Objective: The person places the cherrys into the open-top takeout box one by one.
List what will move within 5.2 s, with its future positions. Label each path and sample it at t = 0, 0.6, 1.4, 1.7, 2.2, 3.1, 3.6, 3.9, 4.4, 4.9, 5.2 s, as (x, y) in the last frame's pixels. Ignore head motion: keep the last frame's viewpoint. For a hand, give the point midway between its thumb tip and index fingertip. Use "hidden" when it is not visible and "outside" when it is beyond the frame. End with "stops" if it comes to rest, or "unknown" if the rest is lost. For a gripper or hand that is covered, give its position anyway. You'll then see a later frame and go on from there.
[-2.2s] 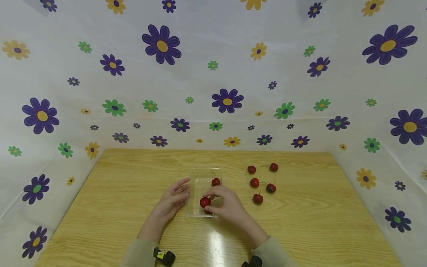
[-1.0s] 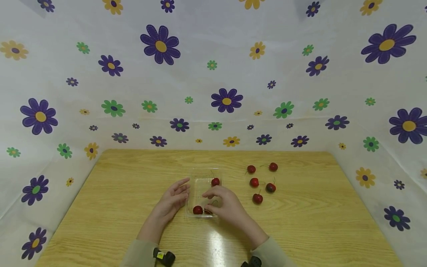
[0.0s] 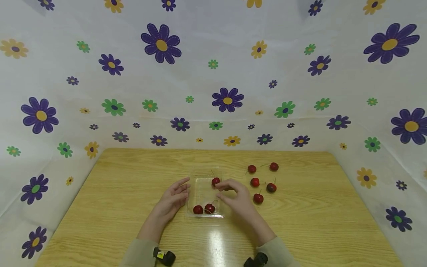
right hand: (217, 188) (232, 182) (252, 175) (259, 173) (267, 169) (276, 161) (277, 161) (277, 163) (274, 164) stops

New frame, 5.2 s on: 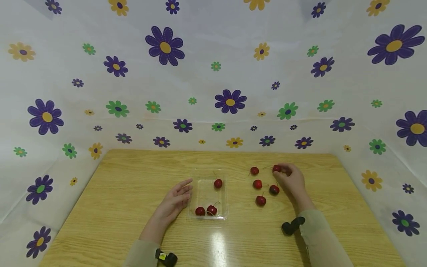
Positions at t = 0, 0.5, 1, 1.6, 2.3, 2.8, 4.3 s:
red cherry: (277, 169) (278, 169) (277, 170) (269, 169) (256, 172) (247, 175) (216, 191)
right hand: (276, 167) (277, 166) (275, 168) (268, 167) (256, 170) (246, 174) (217, 190)

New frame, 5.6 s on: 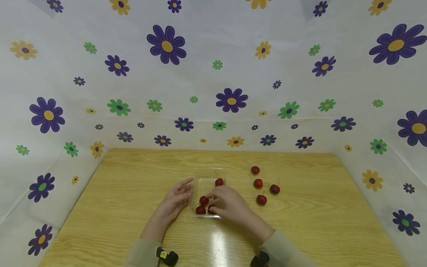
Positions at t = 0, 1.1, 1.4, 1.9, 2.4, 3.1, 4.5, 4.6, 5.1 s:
right hand: (210, 201) (217, 194) (225, 190) (234, 188) (243, 185) (254, 185) (275, 183) (276, 183) (279, 185)

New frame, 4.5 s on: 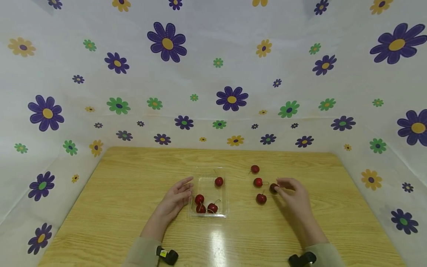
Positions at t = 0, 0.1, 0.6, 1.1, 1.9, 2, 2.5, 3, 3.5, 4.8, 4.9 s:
dark red cherry: (274, 188) (274, 188) (274, 188) (274, 188) (275, 189) (275, 189) (275, 187) (272, 185) (266, 184) (239, 190) (237, 191)
right hand: (275, 181) (276, 181) (278, 184) (277, 185) (275, 186) (275, 186) (277, 185) (273, 183) (266, 182) (240, 189) (238, 190)

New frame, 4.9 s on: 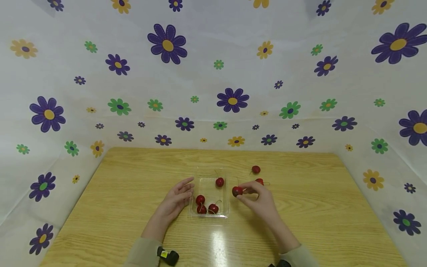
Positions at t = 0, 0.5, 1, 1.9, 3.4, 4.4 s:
dark red cherry: (238, 191) (225, 194) (213, 197) stops
right hand: (238, 191) (227, 193) (215, 195) (211, 200) (215, 196) (235, 192)

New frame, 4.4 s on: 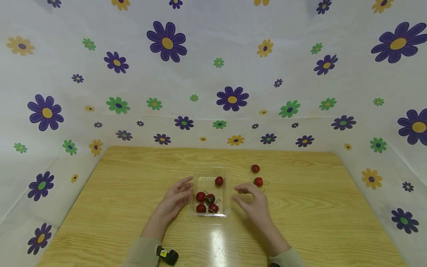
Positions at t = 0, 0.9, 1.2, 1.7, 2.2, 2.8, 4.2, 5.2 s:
red cherry: (262, 198) (262, 198) (262, 198) (262, 198) (262, 198) (261, 198) (262, 197) (252, 190)
right hand: (235, 191) (251, 191) (256, 191) (262, 192) (264, 194) (263, 194) (262, 195) (253, 188)

